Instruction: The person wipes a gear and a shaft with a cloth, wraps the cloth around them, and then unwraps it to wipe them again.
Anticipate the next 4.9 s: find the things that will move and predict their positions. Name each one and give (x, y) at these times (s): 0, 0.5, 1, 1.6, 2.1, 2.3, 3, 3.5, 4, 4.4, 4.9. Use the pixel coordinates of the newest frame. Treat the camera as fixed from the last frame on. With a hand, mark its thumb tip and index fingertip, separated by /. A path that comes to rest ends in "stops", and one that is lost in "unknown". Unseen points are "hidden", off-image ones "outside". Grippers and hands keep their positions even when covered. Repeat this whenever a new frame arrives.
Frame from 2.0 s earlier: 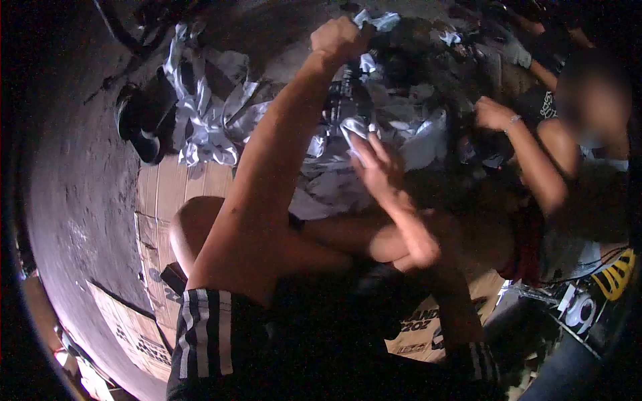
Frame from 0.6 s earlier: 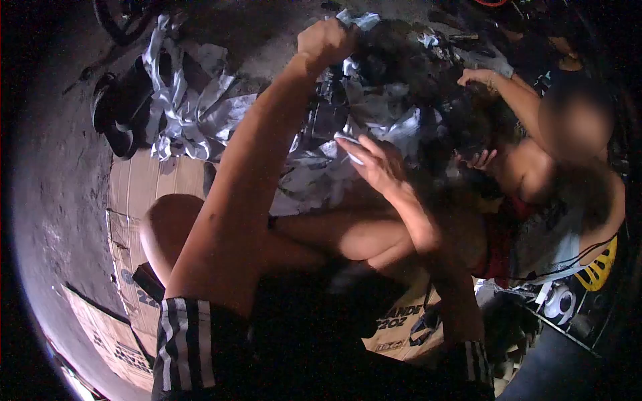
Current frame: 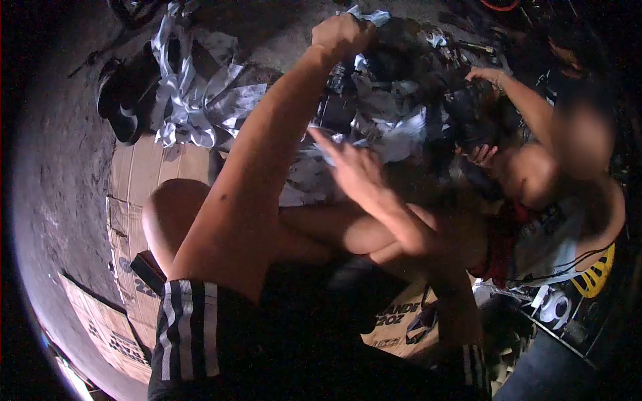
white wiping cloth: (327, 146) (323, 129) (360, 129) (339, 129) (347, 118) (344, 130) (353, 124) (342, 120) (353, 126) (348, 137) (326, 126)
left hand: (379, 26)/(350, 26) (370, 27)/(348, 23) (373, 26)/(351, 28) (375, 29)/(352, 30) (376, 30)/(354, 33) (378, 31)/(355, 33) (377, 41)/(355, 31) (372, 44)/(353, 27) (372, 36)/(352, 32) (378, 37)/(352, 28) (376, 30)/(354, 27)
right hand: (339, 159)/(318, 128) (347, 154)/(323, 122) (357, 132)/(336, 103) (358, 123)/(322, 103) (361, 134)/(329, 108) (366, 139)/(330, 120) (370, 134)/(338, 111) (360, 129)/(326, 106) (368, 129)/(332, 110) (366, 145)/(331, 130) (357, 138)/(317, 122)

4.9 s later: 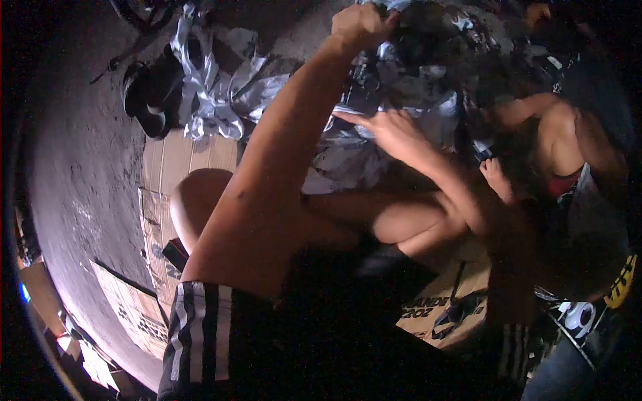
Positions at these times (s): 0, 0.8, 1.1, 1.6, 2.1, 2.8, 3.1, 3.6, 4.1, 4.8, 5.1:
dark metal gear and shaft assembly: (359, 82) (352, 77) (356, 74) (355, 83) (359, 101) (358, 114) (359, 119) (330, 129) (330, 141) stops
white wiping cloth: (351, 114) (372, 106) (365, 100) (373, 167) (356, 140) (361, 145) (363, 160) hidden hidden hidden (382, 206)
left hand: (394, 14)/(371, 12) (398, 16)/(366, 19) (401, 18)/(374, 20) (402, 16)/(378, 22) (421, 49)/(403, 48) (425, 64)/(409, 66) (430, 86)/(417, 97) (427, 139)/(412, 135) (407, 178)/(391, 178) (397, 189)/(381, 188) (385, 182)/(376, 185)
right hand: (384, 126)/(341, 111) (394, 120)/(360, 96) (374, 120)/(358, 75) (372, 166)/(383, 112) (357, 137)/(385, 114) (354, 147)/(381, 113) (352, 156)/(394, 121) (349, 192)/(376, 154) (355, 194)/(369, 170) (375, 198)/(376, 190) (381, 219)/(381, 205)

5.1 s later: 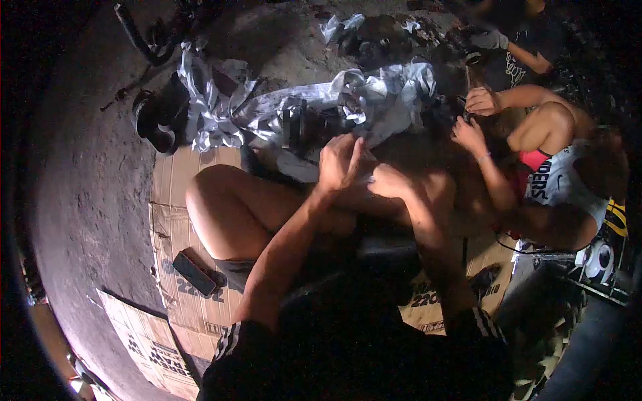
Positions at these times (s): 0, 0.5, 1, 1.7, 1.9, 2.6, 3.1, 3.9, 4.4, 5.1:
white wiping cloth: (369, 178) (366, 147) (351, 133) (350, 145) (349, 148) (348, 163) (358, 169) (351, 103) (407, 123) (350, 166)
left hand: (362, 142)/(357, 149) (353, 162)/(352, 148) (343, 169)/(345, 154) (339, 178)/(341, 165) (342, 174)/(342, 160) (350, 191)/(338, 163) (355, 183)/(354, 171) (351, 116)/(336, 95) (417, 131)/(418, 113) (375, 198)/(370, 166)
right hand: (371, 189)/(369, 179) (381, 153)/(355, 130) (378, 139)/(341, 126) (366, 152)/(331, 134) (367, 155)/(334, 133) (349, 167)/(353, 144) (363, 172)/(369, 167) (374, 178)/(377, 162) (406, 181)/(414, 169) (371, 167)/(370, 151)

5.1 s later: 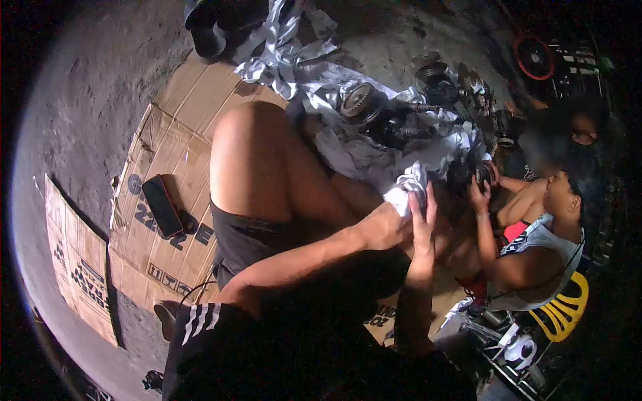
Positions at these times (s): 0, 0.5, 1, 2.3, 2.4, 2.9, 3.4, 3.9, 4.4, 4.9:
dark metal gear and shaft assembly: (383, 118) (383, 118) (393, 123) (420, 152) stops
white wiping cloth: (408, 186) (367, 176) (380, 171) (380, 175) (379, 177) (390, 135) (403, 146) (395, 155) (405, 153) (418, 172)
left hand: (414, 225)/(428, 197) (375, 185)/(374, 181) (379, 181)/(390, 174) (373, 203)/(362, 189) (364, 215)/(364, 183) (394, 161)/(393, 155) (393, 180)/(404, 165) (393, 210)/(405, 197) (402, 160)/(409, 143) (412, 173)/(418, 161)
right hand: (421, 196)/(420, 180) (434, 131)/(441, 121) (428, 141)/(435, 133) (425, 188)/(428, 173) (426, 188)/(428, 173) (426, 188)/(434, 178) (429, 186)/(434, 177) (409, 169)/(415, 154) (410, 182)/(414, 158) (420, 186)/(428, 177)

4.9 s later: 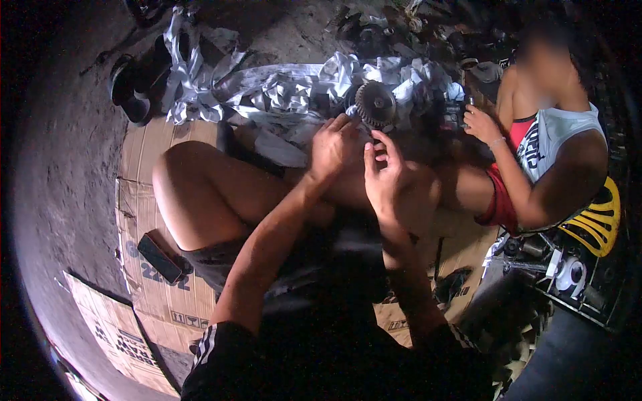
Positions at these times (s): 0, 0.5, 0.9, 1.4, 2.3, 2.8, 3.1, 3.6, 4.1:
white wiping cloth: (359, 132) (374, 132) (410, 144) (437, 143) (366, 117) (283, 2) (319, 8) (300, 65) (256, 66)
left hand: (355, 136)/(357, 121) (370, 149)/(370, 143) (397, 161)/(400, 146) (437, 144)/(438, 138) (279, 79)/(265, 54) (295, 76)/(268, 49) (309, 94)/(304, 79) (280, 68)/(279, 35) (201, 63)/(216, 49)
right hand: (365, 146)/(372, 133) (380, 145)/(389, 140) (419, 152)/(420, 146) (416, 155)/(427, 143) (403, 104)/(393, 92) outside outside (307, 75)/(325, 31) (300, 72)/(299, 59)

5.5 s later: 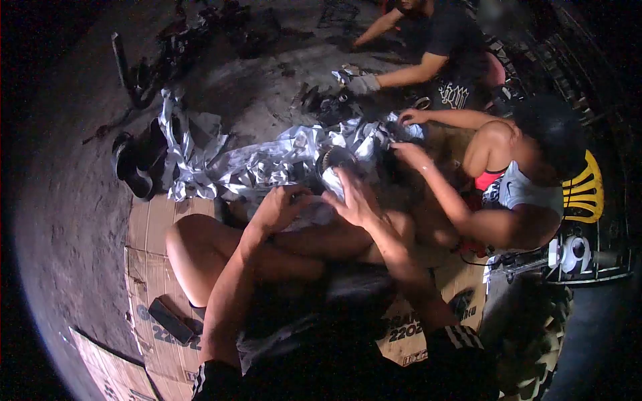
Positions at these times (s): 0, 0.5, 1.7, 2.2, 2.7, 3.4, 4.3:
white wiping cloth: (331, 184) (317, 204) (377, 179) (325, 245) (350, 248) (333, 209) hidden
left hand: (309, 197)/(307, 195) (296, 193)/(296, 186) (317, 209)/(315, 204) (302, 188)/(303, 189) (344, 233)/(338, 227) (323, 212)/(328, 210) (343, 177)/(347, 156)
right hand: (326, 188)/(336, 166) (326, 215)/(326, 196) (401, 185)/(400, 179) (346, 273)/(343, 261) (340, 255)/(342, 247) (326, 220)/(331, 206) (302, 191)/(308, 170)

